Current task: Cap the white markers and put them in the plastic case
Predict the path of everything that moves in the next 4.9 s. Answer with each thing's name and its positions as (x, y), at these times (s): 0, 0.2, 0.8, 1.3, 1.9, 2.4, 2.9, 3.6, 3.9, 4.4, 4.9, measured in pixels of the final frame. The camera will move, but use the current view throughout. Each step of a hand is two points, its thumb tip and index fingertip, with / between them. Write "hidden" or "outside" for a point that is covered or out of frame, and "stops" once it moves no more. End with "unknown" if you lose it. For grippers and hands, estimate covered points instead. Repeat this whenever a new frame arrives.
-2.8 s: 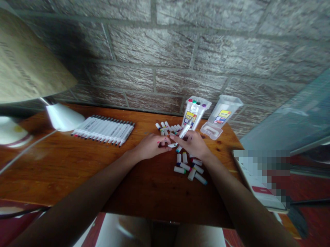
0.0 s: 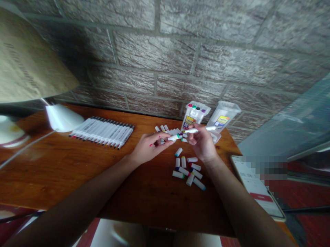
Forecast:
white marker: (200, 130) (200, 130) (200, 129) (200, 153) (196, 150) (189, 143) (193, 128) (188, 132) (187, 133) (191, 133) (187, 134)
white cap with green end: (175, 137) (174, 143) (170, 147) stops
white cap with yellow end: (184, 162) (184, 162) (184, 162) (184, 162) (184, 158) (172, 144) (168, 139) (170, 136) (168, 137) (168, 136) hidden
left hand: (172, 143)/(171, 139) (172, 146)/(172, 143) (171, 150)/(170, 149) (170, 145)/(165, 147) (173, 149)/(171, 149) (175, 147)/(173, 139) (169, 133)/(164, 134) (171, 140)/(169, 136) (172, 142)/(169, 137) (172, 137)/(170, 138) (172, 138)/(169, 146)
right hand: (194, 124)/(190, 128) (194, 124)/(189, 128) (193, 123)/(188, 128) (181, 154)/(188, 149) (182, 154)/(185, 149) (172, 143)/(177, 136) (183, 126)/(182, 138) (177, 131)/(176, 131) (173, 135)/(171, 135) (174, 134)/(175, 132) (173, 136)/(173, 138)

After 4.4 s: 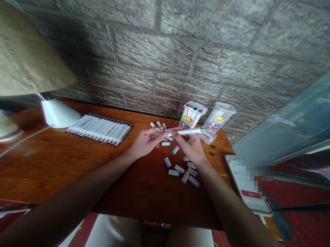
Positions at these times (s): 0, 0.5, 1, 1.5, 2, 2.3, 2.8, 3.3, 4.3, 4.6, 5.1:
white marker: (188, 132) (183, 133) (181, 127) (179, 126) (177, 124) (172, 129) (173, 126) (172, 128) (161, 130) (155, 126) (155, 130)
white cap with yellow end: (165, 134) hidden hidden hidden hidden hidden hidden hidden hidden hidden (178, 141)
left hand: (169, 136)/(167, 136) (169, 136)/(166, 144) (168, 136)/(166, 142) (167, 137)/(165, 142) (169, 138)/(164, 146) (169, 139)/(164, 146) (169, 139)/(164, 147) (170, 139)/(164, 147) (159, 119)/(157, 131) (152, 112)/(150, 127) (153, 115)/(151, 128)
right hand: (172, 132)/(172, 131) (170, 134)/(170, 137) (172, 133)/(174, 141) unknown

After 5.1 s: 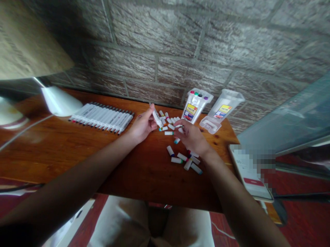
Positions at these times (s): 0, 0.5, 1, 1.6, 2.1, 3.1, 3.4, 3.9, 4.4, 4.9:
white marker: (157, 118) (157, 117) (157, 116) (158, 114) (164, 118) (168, 120) (171, 123) (171, 125) (170, 127) (169, 127)
white cap with yellow end: (180, 130) (175, 133) (172, 132) (172, 131) (174, 130) (180, 129) (182, 133) (180, 135) stops
left hand: (155, 102)/(153, 116) (157, 104)/(154, 118) (155, 102)/(155, 116) (155, 104)/(160, 112) (163, 112)/(167, 115) (167, 116)/(173, 119) (166, 117)/(173, 122) (169, 122)/(169, 129) (169, 124)/(169, 132) (170, 124)/(166, 133)
right hand: (175, 132)/(173, 128) (165, 135)/(169, 134) (165, 135)/(169, 138) (164, 134)/(168, 137) (165, 132)/(170, 136) (170, 123)/(167, 127) (182, 112)/(165, 122) (171, 121)/(169, 130) (171, 119)/(168, 133) (169, 120)/(166, 135)

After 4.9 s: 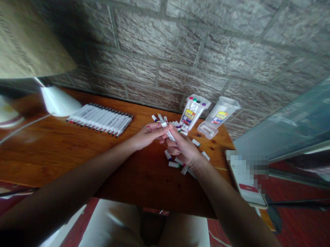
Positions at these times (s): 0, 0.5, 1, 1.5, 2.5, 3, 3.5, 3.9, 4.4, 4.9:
white marker: (168, 132) (169, 133) (167, 128) (150, 125) (156, 140) (156, 139) (155, 142) (162, 130) (166, 134) (165, 133)
white cap with yellow end: (176, 142) (177, 143) (160, 140) (146, 138) (148, 147) (148, 147) (147, 148) hidden hidden hidden
white cap with yellow end: (185, 169) (185, 169) (185, 169) (185, 169) (183, 169) (180, 163) (171, 129) (184, 123) (183, 126) (188, 127)
left hand: (169, 128)/(165, 137) (169, 130)/(170, 137) (168, 127)/(169, 138) (157, 107)/(158, 121) (171, 126)/(165, 138) (171, 126)/(165, 138) (171, 130)/(168, 136) (169, 132)/(167, 135) (170, 136)/(170, 134) (171, 137)/(169, 136)
right hand: (168, 125)/(165, 139) (169, 126)/(165, 135) (169, 125)/(168, 138) (173, 124)/(170, 133) (182, 173)/(186, 169) (181, 168)/(181, 166) (172, 136)/(171, 133) (185, 120)/(182, 121) (184, 119)/(181, 124) (188, 116)/(185, 125)

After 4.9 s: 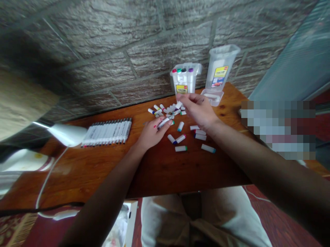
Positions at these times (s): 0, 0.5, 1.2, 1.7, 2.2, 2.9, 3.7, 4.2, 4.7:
right hand: (176, 93)/(179, 105) (178, 89)/(179, 102) (172, 100)/(176, 100) (174, 97)/(177, 100) (171, 100)/(177, 99) (171, 102)/(175, 101) (167, 107)/(171, 106) (168, 106)/(171, 106) (170, 104)/(173, 106)

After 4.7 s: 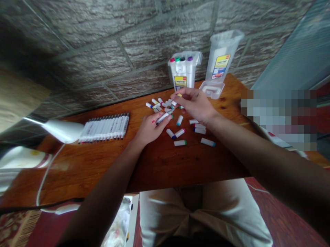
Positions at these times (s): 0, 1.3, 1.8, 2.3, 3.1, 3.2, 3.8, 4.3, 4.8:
white marker: (163, 117) (162, 117) (163, 116) (163, 117) (167, 108) (167, 108) (179, 101) (190, 95) (196, 97)
white cap with yellow end: hidden hidden hidden hidden hidden hidden (178, 120) (182, 117) (185, 117)
white cap with yellow end: (176, 99) (174, 104) (173, 108) (174, 107) (180, 92) (181, 92) (180, 76) (198, 74) (207, 77)
right hand: (168, 95)/(172, 98) (165, 101)/(169, 103) (163, 107)/(167, 108) (162, 114)/(165, 112) (166, 99)/(172, 103) (163, 104)/(168, 106) (169, 87)/(168, 92) (209, 55)/(197, 92) (201, 53)/(200, 94)

